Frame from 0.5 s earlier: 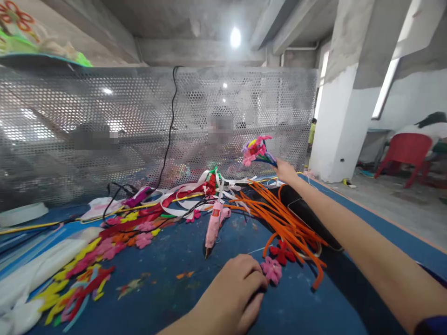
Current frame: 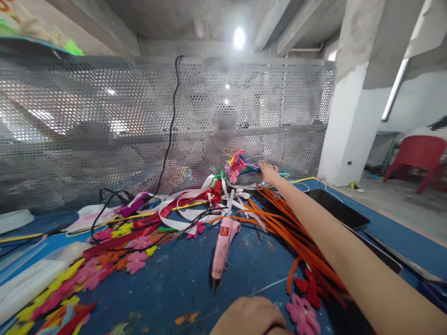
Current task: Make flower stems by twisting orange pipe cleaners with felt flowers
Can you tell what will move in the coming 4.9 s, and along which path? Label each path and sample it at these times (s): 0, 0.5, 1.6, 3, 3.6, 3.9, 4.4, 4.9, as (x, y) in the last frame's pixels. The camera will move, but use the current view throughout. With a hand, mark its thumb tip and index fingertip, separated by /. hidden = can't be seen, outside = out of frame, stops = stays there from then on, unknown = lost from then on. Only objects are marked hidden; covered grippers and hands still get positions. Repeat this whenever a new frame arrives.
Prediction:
multicolored felt flower bouquet: (240, 167) (246, 185) stops
orange pipe cleaner on a wire stem: hidden hidden outside (242, 319) (243, 311) (243, 309) (268, 319) outside
thin silver wire: hidden hidden hidden hidden hidden (240, 157) (272, 313) (272, 313)
right hand: (258, 174)/(259, 169) (263, 183)/(262, 179) (260, 189)/(261, 188) (269, 186)/(265, 187) (245, 172)/(241, 175) (244, 151)/(238, 153) (316, 331)/(283, 295) (257, 201)/(257, 203)

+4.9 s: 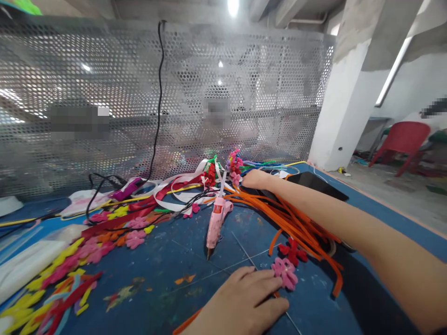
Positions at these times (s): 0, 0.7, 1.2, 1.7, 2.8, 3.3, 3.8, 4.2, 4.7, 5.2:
orange pipe cleaner on a wire stem: (190, 321) (187, 326) (264, 302) (255, 305) (262, 294) (262, 321) outside outside (271, 301) (246, 301)
pink hot glue gun: (217, 221) (217, 221) (217, 221) (217, 221) (217, 221) (217, 221) (219, 223) (213, 221) (208, 222) (208, 222)
left hand: (279, 311)/(289, 305) (279, 325)/(288, 320) (249, 311)/(258, 304) (242, 301)/(245, 301) (265, 328)/(270, 325) (258, 334)/(260, 327) outside outside outside (211, 282)/(215, 284)
right hand: (248, 184)/(249, 186) (272, 173)/(263, 173) (304, 264)/(290, 258) (305, 333)/(280, 334) (278, 304)/(271, 303) (276, 321)/(276, 327) (231, 215)/(226, 214) (232, 221)/(235, 218) (247, 224)/(240, 221) (242, 268)/(245, 264)

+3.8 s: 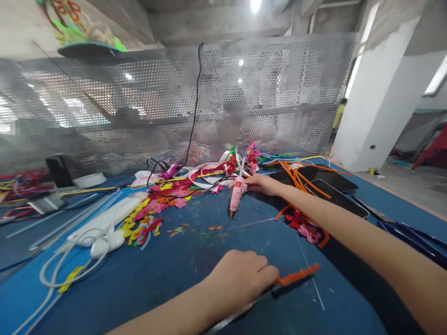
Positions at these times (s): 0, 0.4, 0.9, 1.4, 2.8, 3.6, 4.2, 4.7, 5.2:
orange pipe cleaner on a wire stem: (290, 277) (290, 278) (272, 234) (255, 235) (229, 175) (227, 177) (236, 161) (251, 155) (276, 144)
pink felt flower with blue stem: hidden hidden hidden hidden (121, 188) (121, 188) (111, 192) (112, 192) (133, 134)
left hand: (268, 283)/(269, 280) (271, 286)/(272, 280) (261, 249)/(269, 263) (232, 223)/(234, 228) (209, 187)/(208, 190) (216, 193)/(215, 195) (120, 190)/(119, 189) (121, 189)/(118, 186) (138, 145)/(144, 141)
right hand: (247, 190)/(242, 190) (247, 195)/(250, 194) (258, 189)/(254, 189) (253, 216)/(255, 216) (222, 185)/(227, 188) (222, 186)/(226, 188) (227, 171)/(233, 177) unknown

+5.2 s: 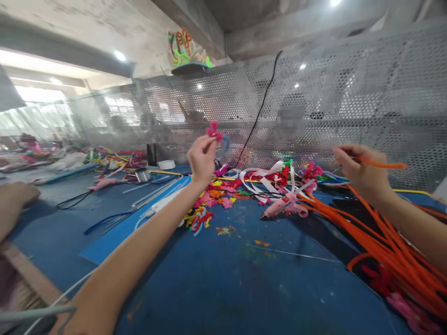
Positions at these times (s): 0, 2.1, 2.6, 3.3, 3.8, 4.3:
orange pipe cleaner on a wire stem: (374, 163) hidden hidden (420, 179) (401, 183) (312, 262)
pink felt flower with blue stem: (214, 132) hidden (421, 197) stops
blue pipe cleaner: (105, 221) hidden hidden hidden (299, 225) (325, 242)

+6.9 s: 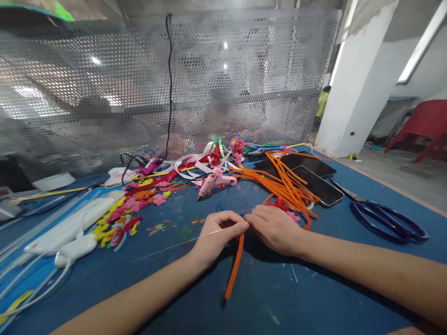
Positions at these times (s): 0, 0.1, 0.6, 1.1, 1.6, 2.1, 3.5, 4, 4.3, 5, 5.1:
orange pipe cleaner on a wire stem: (241, 244) (236, 244) (249, 241) (245, 230) (238, 208) (232, 213) (246, 218) (240, 227) (240, 226) (242, 209) (244, 208)
left hand: (248, 224)/(244, 227) (250, 227)/(244, 220) (242, 246)/(248, 243) (245, 233)/(240, 233) (242, 223)/(240, 219) (241, 219)/(231, 218) (240, 213)/(237, 225) (241, 218)/(243, 217) (242, 221)/(244, 219) stops
right hand: (250, 224)/(246, 227) (251, 224)/(248, 227) (248, 243)/(259, 250) (248, 233)/(249, 245) (243, 228)/(247, 240) (244, 225)/(249, 237) (243, 227)/(242, 239) (247, 222)/(248, 232) (249, 224)/(249, 233) (250, 228)/(247, 234) (249, 228)/(247, 234)

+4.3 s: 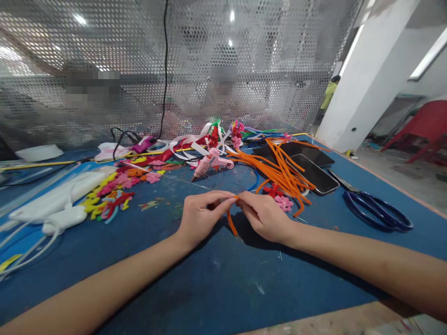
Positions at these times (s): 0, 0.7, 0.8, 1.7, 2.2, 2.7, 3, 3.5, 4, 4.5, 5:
orange pipe cleaner on a wire stem: (232, 207) (236, 190) (238, 189) (228, 216) (236, 196) (236, 194) (239, 199) (236, 195) (244, 206) (217, 230) (243, 229)
left hand: (234, 202)/(237, 200) (236, 205)/(240, 199) (234, 203)/(238, 200) (236, 200)/(232, 209) (232, 197)/(233, 195) (236, 197)/(237, 198) (237, 201)/(239, 203) (237, 196)/(235, 199) (238, 205)/(238, 208) (238, 199)/(233, 204) (241, 227)/(241, 227)
right hand: (241, 205)/(241, 214) (243, 209)/(239, 214) (242, 209)/(239, 214) (239, 211)/(236, 217) (240, 202)/(243, 213) (241, 200)/(237, 201) (241, 203)/(244, 212) (242, 200)/(239, 204) (242, 213)/(246, 216) (243, 203)/(240, 209) (247, 230)/(251, 234)

